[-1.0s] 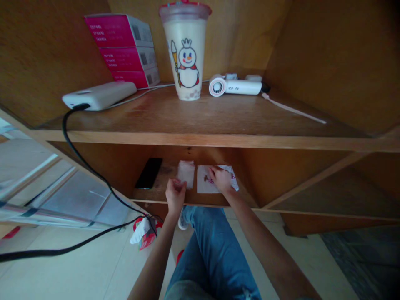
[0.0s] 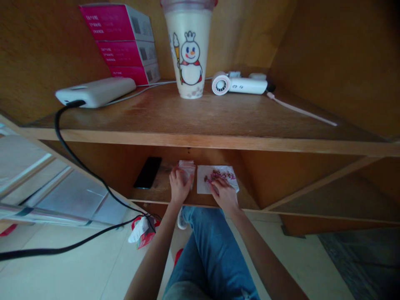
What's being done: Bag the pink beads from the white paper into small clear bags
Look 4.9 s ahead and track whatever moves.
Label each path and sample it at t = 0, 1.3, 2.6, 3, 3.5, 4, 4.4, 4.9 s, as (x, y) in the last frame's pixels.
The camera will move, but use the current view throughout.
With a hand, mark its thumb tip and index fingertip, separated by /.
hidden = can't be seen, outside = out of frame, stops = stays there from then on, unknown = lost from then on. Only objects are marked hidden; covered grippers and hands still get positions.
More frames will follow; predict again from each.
left hand: (190, 177)/(185, 173) (189, 179)/(185, 173) (181, 176)/(179, 173) stops
right hand: (212, 185)/(210, 185) (223, 188)/(227, 178) (238, 172)/(235, 168) (238, 173)/(234, 169) (242, 173)/(239, 171) stops

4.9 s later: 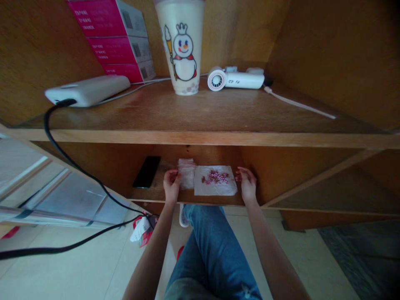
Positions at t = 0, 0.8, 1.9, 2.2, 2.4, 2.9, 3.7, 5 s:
left hand: (179, 175)/(177, 172) (179, 174)/(177, 172) (179, 175)/(177, 172) (179, 175)/(176, 172) (179, 175)/(176, 172) (178, 175)/(176, 173) (178, 175)/(177, 173) (185, 176)/(186, 173)
right hand: (242, 170)/(238, 168) (242, 170)/(238, 168) (241, 170)/(238, 168) (242, 170)/(238, 168) (242, 170)/(238, 168) (241, 170)/(238, 169) (241, 170)/(238, 169) (220, 179)/(216, 176)

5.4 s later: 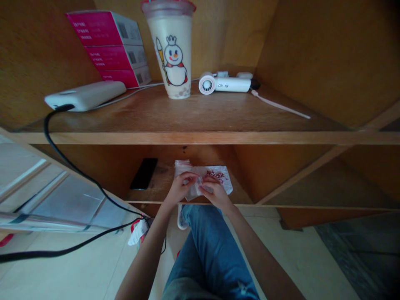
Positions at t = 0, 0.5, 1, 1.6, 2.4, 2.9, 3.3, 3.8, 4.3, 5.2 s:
small clear zip bag: (193, 188) (199, 185) (204, 185) stops
left hand: (193, 181)/(199, 178) (207, 192)/(204, 173) stops
right hand: (199, 188)/(198, 188) (203, 182)/(201, 186) (227, 180)/(225, 178) (228, 180)/(227, 181) (226, 182)/(225, 181) (224, 182)/(224, 182) (221, 181)/(221, 182) (226, 180)/(224, 180) (224, 183)/(224, 184) (217, 179)/(215, 181)

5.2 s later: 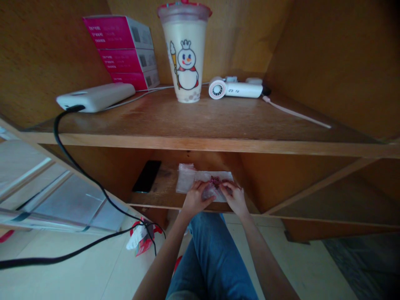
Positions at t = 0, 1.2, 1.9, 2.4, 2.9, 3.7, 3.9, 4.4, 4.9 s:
right hand: (222, 186)/(220, 187) (228, 185)/(227, 185) (218, 187)/(217, 189) (227, 186)/(225, 184) (226, 185)/(224, 184) (226, 185)/(223, 182) (230, 183)/(227, 178) (229, 184)/(224, 181) (229, 184)/(225, 182)

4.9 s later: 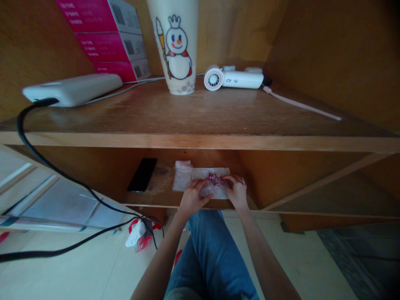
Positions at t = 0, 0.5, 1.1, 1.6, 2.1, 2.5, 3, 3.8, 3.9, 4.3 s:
small clear zip bag: (208, 189) (206, 189) (206, 189) (206, 193) (210, 198) (210, 199) (210, 200) (210, 201) stops
pink beads: (215, 179) (215, 180) (211, 182) (206, 197) (211, 206) (211, 208) (211, 210) (211, 212) stops
left hand: (211, 195)/(209, 181) (211, 194)/(209, 180) (211, 194)/(208, 180) (207, 190)/(202, 177) (202, 185)/(203, 184) (201, 186)/(202, 182) (201, 186)/(202, 183) (204, 189)/(205, 186) stops
right hand: (228, 181)/(223, 179) (225, 180)/(222, 179) (214, 185)/(212, 187) (215, 185)/(215, 186) (217, 185)/(214, 185) (216, 186)/(214, 182) (215, 186)/(216, 187) (213, 189)/(212, 187) stops

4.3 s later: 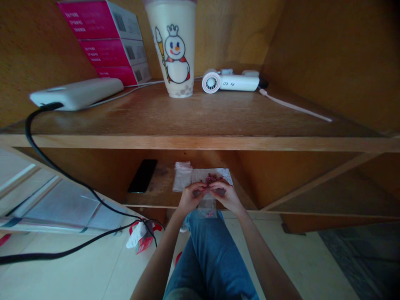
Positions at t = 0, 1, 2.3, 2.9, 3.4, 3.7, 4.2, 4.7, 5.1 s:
small clear zip bag: (208, 203) (207, 201) (163, 179) (165, 178) (168, 180) stops
small clear zip bag: hidden hidden (184, 179) (184, 179) (184, 179) (184, 179) (186, 178) (187, 179) (194, 181)
pink beads: (209, 214) (207, 212) (161, 188) hidden hidden hidden hidden hidden hidden
left hand: (206, 191)/(207, 186) (205, 190)/(206, 183) (165, 184)/(161, 180) (169, 187)/(162, 176) (176, 190)/(173, 180) (179, 191)/(175, 181) (187, 187)/(186, 180) (183, 186)/(183, 180) (186, 184)/(186, 178)
right hand: (212, 191)/(209, 187) (213, 188)/(214, 182) (217, 184)/(216, 181) stops

